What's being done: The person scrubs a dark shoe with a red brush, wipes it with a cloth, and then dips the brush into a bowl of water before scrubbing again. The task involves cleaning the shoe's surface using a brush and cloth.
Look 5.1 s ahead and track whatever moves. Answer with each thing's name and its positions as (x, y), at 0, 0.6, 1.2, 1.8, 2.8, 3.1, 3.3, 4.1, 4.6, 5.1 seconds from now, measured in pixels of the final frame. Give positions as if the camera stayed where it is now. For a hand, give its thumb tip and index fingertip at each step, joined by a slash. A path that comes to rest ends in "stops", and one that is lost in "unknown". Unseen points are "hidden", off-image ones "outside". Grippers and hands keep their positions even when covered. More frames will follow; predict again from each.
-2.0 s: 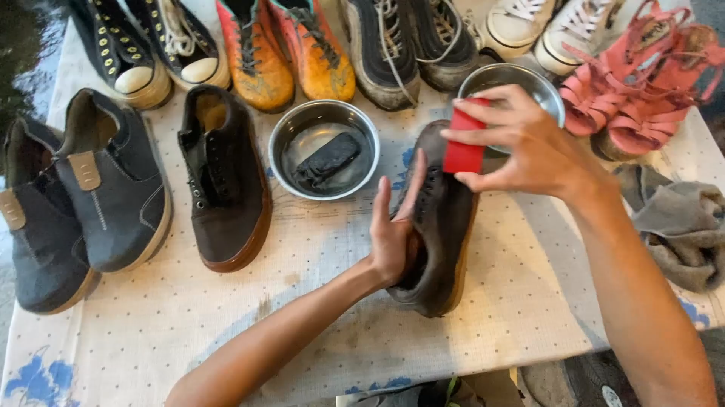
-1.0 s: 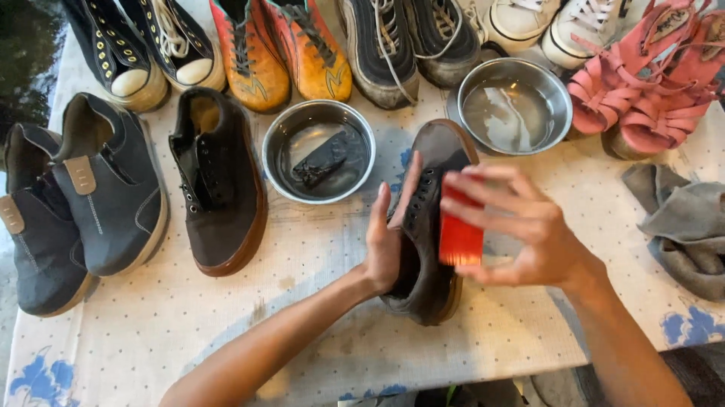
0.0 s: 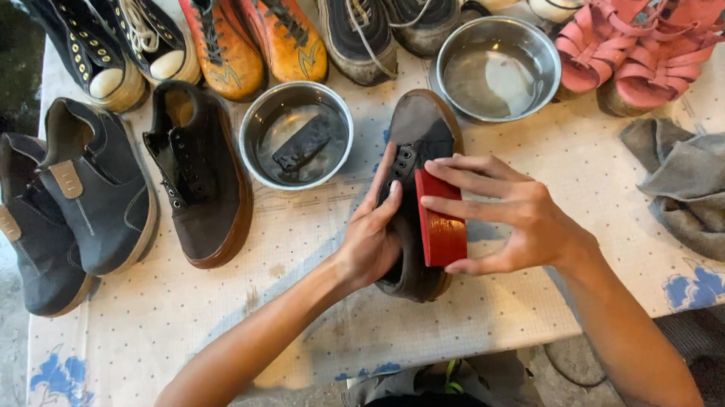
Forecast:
red brush with black bristles: (441, 217) (441, 220) (454, 203) (450, 210) (438, 234) (442, 219) (442, 173) (460, 147) (439, 166) (448, 163)
right hand: (442, 270)/(426, 201) (437, 269)/(429, 200) (443, 254)/(436, 189) (436, 265)/(430, 199) (435, 290)/(414, 224) (440, 272)/(423, 206) (424, 227)/(435, 152) (443, 194)/(455, 124) (426, 208)/(435, 136) (442, 217)/(434, 145)

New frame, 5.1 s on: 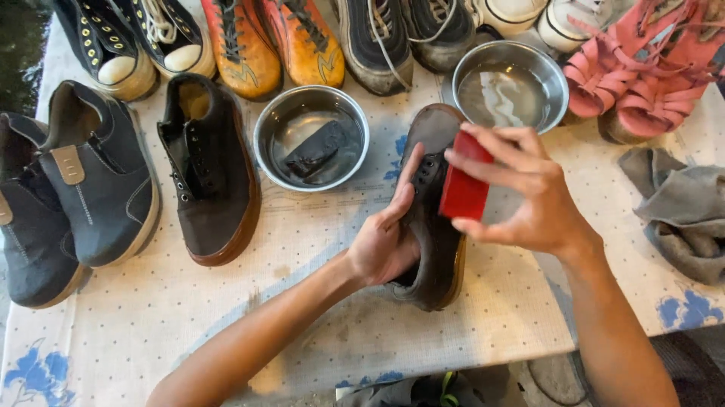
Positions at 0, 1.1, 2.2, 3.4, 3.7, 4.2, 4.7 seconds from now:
red brush with black bristles: (467, 175) (480, 131) (464, 215) (458, 163) (467, 155) (476, 161) (476, 162)
right hand: (457, 227)/(456, 156) (472, 183)/(463, 113) (460, 269)/(442, 208) (431, 206)/(453, 143) (438, 196)/(464, 139) (443, 198)/(474, 145) (451, 204)/(468, 147)

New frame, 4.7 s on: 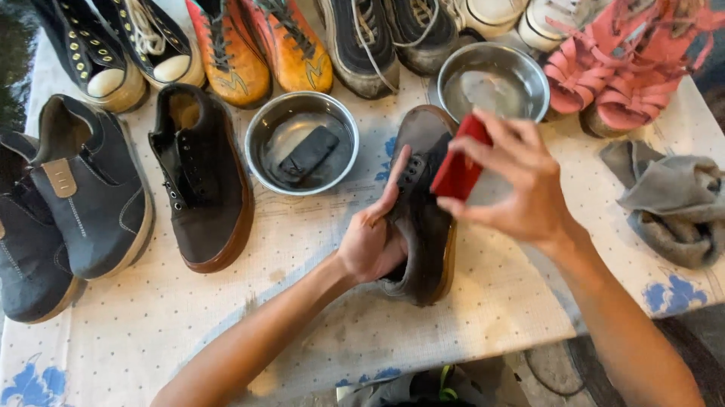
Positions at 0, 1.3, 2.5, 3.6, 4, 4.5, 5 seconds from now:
red brush with black bristles: (461, 158) (451, 190) (466, 136) (488, 152) (514, 149) (541, 177) (529, 201)
left hand: (395, 186)/(406, 148) (396, 185)/(407, 145) (394, 184)/(407, 145) (493, 307)/(488, 279) unknown
right hand: (440, 201)/(453, 144) (448, 243)/(438, 181) (454, 193)/(453, 129) (479, 202)/(480, 131) (505, 192)/(515, 117) (564, 188)/(551, 157) (540, 233)/(544, 183)

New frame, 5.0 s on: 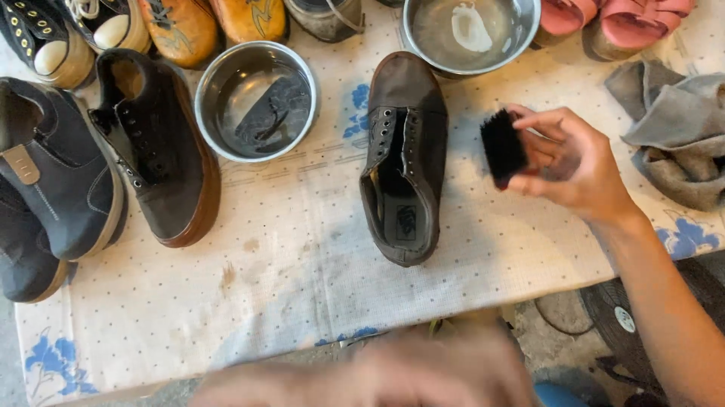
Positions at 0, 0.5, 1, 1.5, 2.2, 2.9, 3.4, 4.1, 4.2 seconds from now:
dark laceless sneaker with brown sole: (406, 157) (409, 156) (402, 159) (380, 167) (370, 177) (359, 173) (367, 183) (379, 175) (379, 174)
grey cloth: (674, 130) (674, 130) (703, 119) (710, 140) (593, 218) (461, 223) (420, 311) (445, 236) (438, 241)
right hand: (513, 184)/(520, 126) (514, 209)/(543, 118) (653, 154)/(700, 102) outside (627, 167)/(663, 178) (495, 106)/(498, 149) (356, 148)/(330, 118) (449, 149)/(451, 81) (427, 147)/(422, 79)

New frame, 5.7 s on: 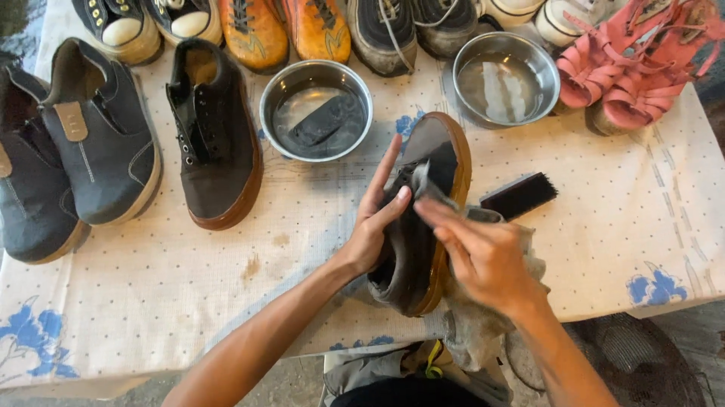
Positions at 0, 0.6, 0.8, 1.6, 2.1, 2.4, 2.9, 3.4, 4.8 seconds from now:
grey cloth: (485, 288) (489, 284) (488, 291) (496, 276) (474, 259) (465, 272) (467, 280) (531, 252) (502, 256)
left hand: (398, 185)/(387, 134) (390, 181)/(389, 132) (386, 181)/(387, 132) (384, 193)/(404, 131) (395, 203)/(402, 129) (388, 204)/(404, 134) (387, 206)/(405, 135) (386, 208)/(403, 135) (396, 227)/(401, 130)
right hand: (439, 230)/(417, 209) (425, 281)/(406, 247) (426, 286)/(411, 252) (560, 184)/(518, 162) (456, 199)/(459, 134) (437, 287)/(474, 190) (453, 263)/(453, 256) (626, 219)/(620, 230) (462, 181)/(454, 151)

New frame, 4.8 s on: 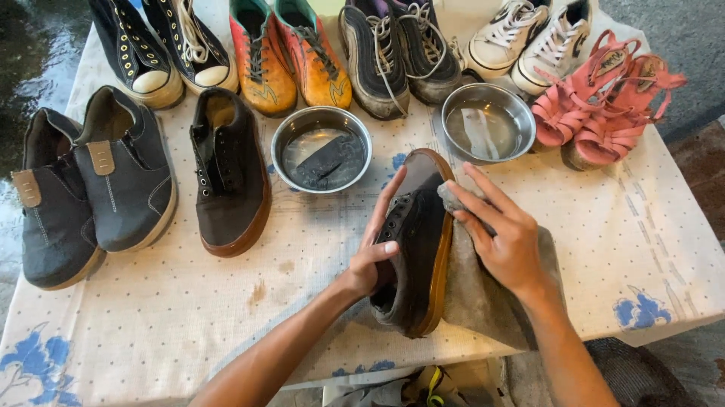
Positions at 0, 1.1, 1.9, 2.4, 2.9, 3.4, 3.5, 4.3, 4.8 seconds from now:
grey cloth: (493, 277) (490, 255) (509, 268) (507, 275) (495, 289) (494, 288) (494, 291) (483, 302) (473, 304)
left hand: (397, 250)/(399, 167) (425, 235)/(396, 166) (417, 224)/(388, 166) (413, 221)/(386, 166) (414, 221)/(394, 167) (399, 248)/(370, 194) (386, 264)/(358, 210) (372, 253)/(357, 216) (369, 250)/(364, 220)
right hand: (454, 211)/(446, 184) (436, 211)/(423, 196) (434, 248)/(421, 237) (424, 278)/(407, 268) (439, 293)/(422, 281) (423, 257)/(410, 247) (424, 257)/(410, 249) (410, 295)/(394, 286) (409, 312)/(393, 304)

